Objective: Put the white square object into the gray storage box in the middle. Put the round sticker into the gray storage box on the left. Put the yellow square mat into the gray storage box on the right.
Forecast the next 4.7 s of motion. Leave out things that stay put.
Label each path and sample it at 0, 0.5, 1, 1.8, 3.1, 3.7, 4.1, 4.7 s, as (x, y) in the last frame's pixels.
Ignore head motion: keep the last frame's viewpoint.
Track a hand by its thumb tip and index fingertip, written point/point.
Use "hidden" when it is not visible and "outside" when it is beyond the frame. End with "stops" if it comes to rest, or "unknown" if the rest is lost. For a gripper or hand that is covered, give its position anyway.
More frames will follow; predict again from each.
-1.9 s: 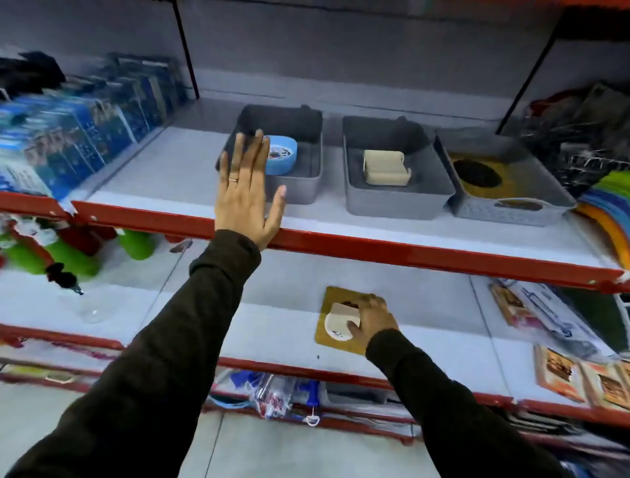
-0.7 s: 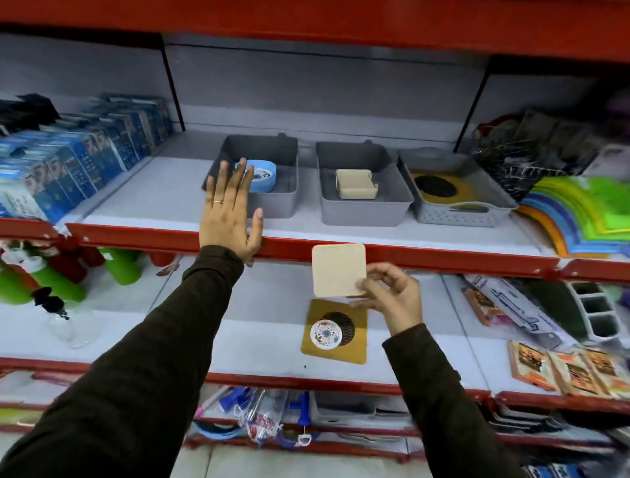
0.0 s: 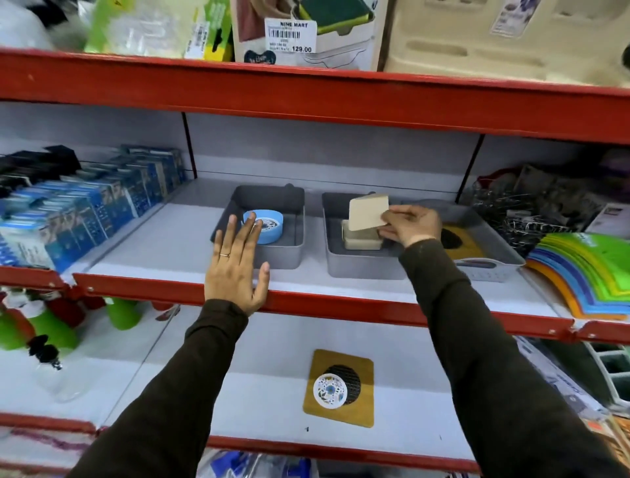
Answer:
white square piece: (368, 212) (362, 227) stops
round white patterned sticker: (330, 391) (330, 391) (330, 391) (329, 394) (276, 208) (264, 222) stops
left hand: (264, 263)/(252, 222) (264, 263)/(252, 224) (262, 264)/(254, 223) (263, 262)/(253, 222) (263, 266)/(248, 223) (264, 268)/(254, 229) (307, 378)/(313, 359) (304, 402)/(300, 397)
right hand: (380, 219)/(385, 214) (376, 219)/(383, 220) (316, 349)/(322, 356) (338, 386)/(335, 376) (288, 211)/(290, 205) (319, 217)/(312, 214) (365, 350)/(351, 366) (373, 415)/(374, 406)

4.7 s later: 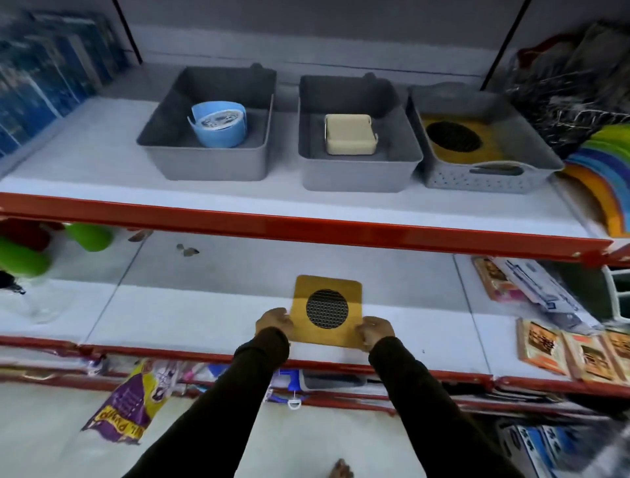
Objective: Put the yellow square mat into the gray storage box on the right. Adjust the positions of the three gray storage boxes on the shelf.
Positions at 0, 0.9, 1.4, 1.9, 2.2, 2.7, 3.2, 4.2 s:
yellow square mat with black mesh circle: (327, 310) (325, 290) (362, 176) (478, 112) (472, 127) (455, 141) (470, 145) (470, 145)
left hand: (286, 322)/(283, 316) (252, 307)/(250, 297) (272, 204)/(274, 190) (406, 122)/(425, 121) (438, 114)/(441, 114) (444, 120)/(451, 112) (345, 92)/(340, 64) (195, 96)/(204, 104)
right hand: (357, 332)/(360, 323) (381, 330)/(389, 298) (430, 234)/(439, 198) (555, 148)/(549, 129) (545, 141)/(538, 134) (515, 130)/(512, 134) (409, 85)/(419, 76) (225, 88)/(219, 89)

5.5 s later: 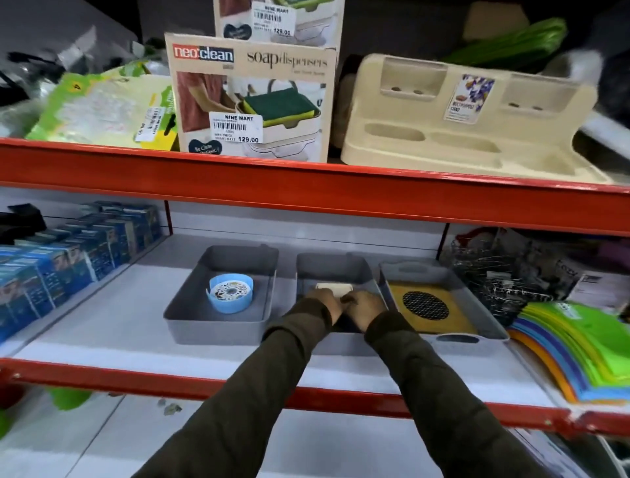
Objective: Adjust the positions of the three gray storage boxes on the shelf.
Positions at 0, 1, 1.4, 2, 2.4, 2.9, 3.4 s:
white square piece: (335, 290) (336, 303) stops
yellow square mat with black mesh circle: (427, 306) (429, 306) (426, 303) (435, 304) (444, 335) stops
gray storage box: (337, 296) (337, 296) (337, 296) (337, 296) (346, 310) (349, 339) (342, 336)
gray perforated storage basket: (439, 306) (439, 306) (439, 306) (439, 306) (454, 319) (468, 357) (467, 362)
left hand: (337, 298)/(328, 300) (434, 314)/(425, 299) (431, 326)/(425, 312) (427, 307)/(417, 302) (388, 349)/(377, 345) (388, 410)/(393, 370) (248, 365)/(258, 331)
right hand: (344, 300)/(341, 309) (444, 311)/(442, 292) (449, 326)/(436, 310) (450, 322)/(440, 311) (435, 352)/(425, 344) (445, 403)/(432, 380) (352, 394)/(338, 368)

